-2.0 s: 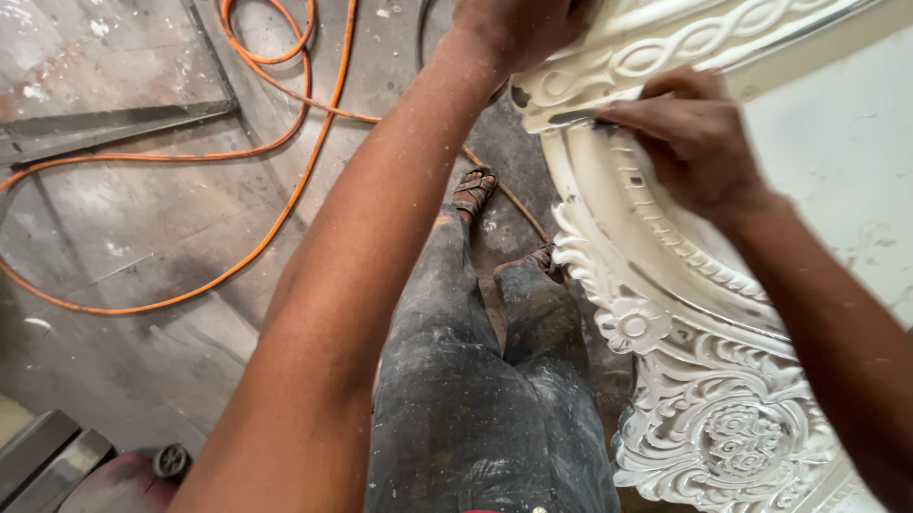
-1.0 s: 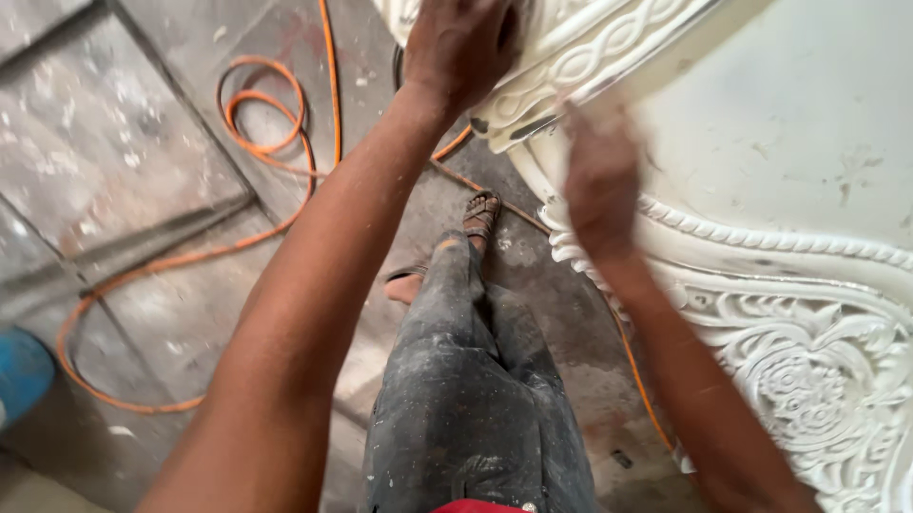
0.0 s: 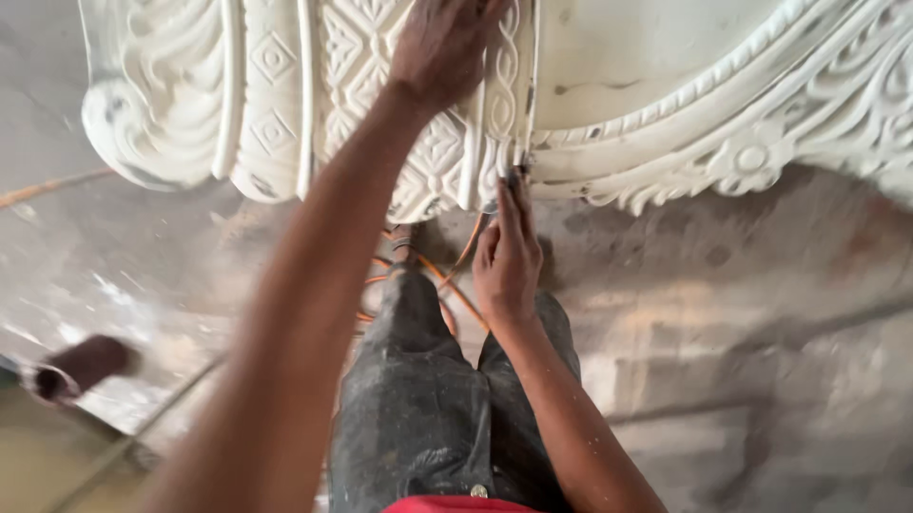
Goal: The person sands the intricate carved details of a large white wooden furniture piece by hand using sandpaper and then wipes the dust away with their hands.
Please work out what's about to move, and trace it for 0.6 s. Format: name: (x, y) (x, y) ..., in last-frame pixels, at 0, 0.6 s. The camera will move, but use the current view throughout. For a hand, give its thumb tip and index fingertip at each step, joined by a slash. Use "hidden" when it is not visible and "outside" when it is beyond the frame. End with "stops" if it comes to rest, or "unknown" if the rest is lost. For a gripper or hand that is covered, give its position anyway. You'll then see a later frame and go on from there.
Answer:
dark folded sandpaper sheet: (519, 171) (552, 123)
left hand: (494, 46)/(512, 1) (504, 66)/(508, 40)
right hand: (507, 216)/(507, 177) (540, 179)/(539, 133)

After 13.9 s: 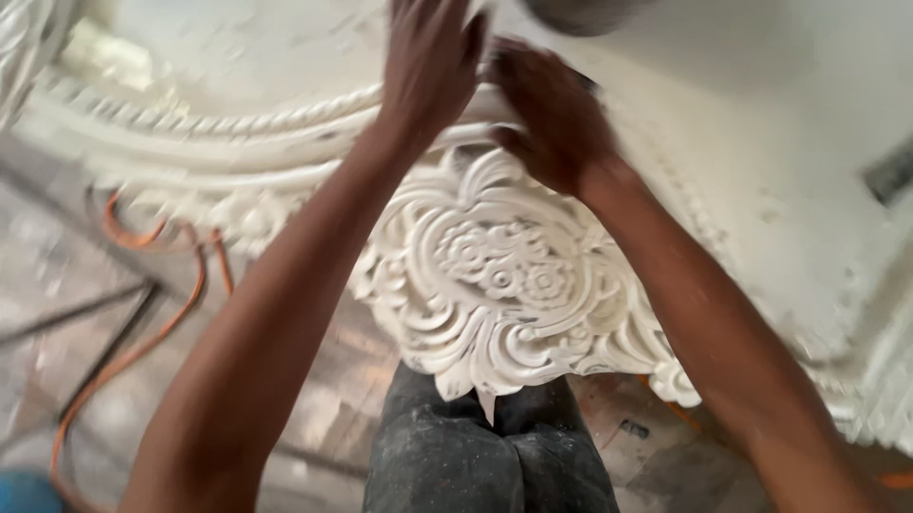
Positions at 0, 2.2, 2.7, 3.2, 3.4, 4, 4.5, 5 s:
dark folded sandpaper sheet: (582, 81) (868, 244) (643, 15) (725, 26) outside (229, 83) (357, 57) (161, 86)
left hand: (481, 18)/outside (464, 84)/(453, 85) (501, 97)/(486, 45) (389, 139)/(388, 128) (221, 137)/(190, 116) (195, 124)/(129, 124) (137, 105)/(126, 112) (127, 111)/(134, 115)
right hand: (493, 133)/(497, 66) (827, 262)/(899, 251) (625, 47)/outside (690, 46)/(721, 39) (566, 3)/outside (220, 97)/(227, 80) (360, 94)/(361, 43) (161, 95)/(160, 82)

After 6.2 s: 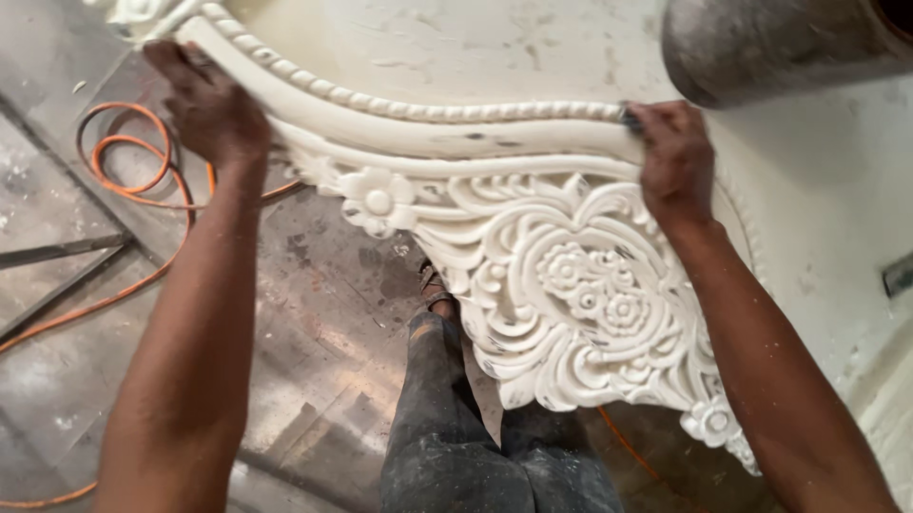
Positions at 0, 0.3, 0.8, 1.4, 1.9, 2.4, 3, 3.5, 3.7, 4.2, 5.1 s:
dark folded sandpaper sheet: (633, 120) (738, 176) (750, 372) (745, 275) (749, 319) (449, 22) (434, 43) (440, 52) outside outside outside
left hand: (197, 57)/(150, 53) (359, 63)/(337, 38) (637, 125)/(634, 89) (631, 122)/(631, 109) (632, 101)/(635, 72) (357, 32)/(368, 24) outside outside outside outside outside
right hand: (657, 132)/(634, 113) (693, 153)/(688, 132) (755, 391)/(756, 366) (745, 295)/(751, 272) (749, 340)/(754, 318) (381, 24)/(380, 37) (369, 38)/(362, 46) (433, 30)/(456, 18) (386, 1)/outside outside outside

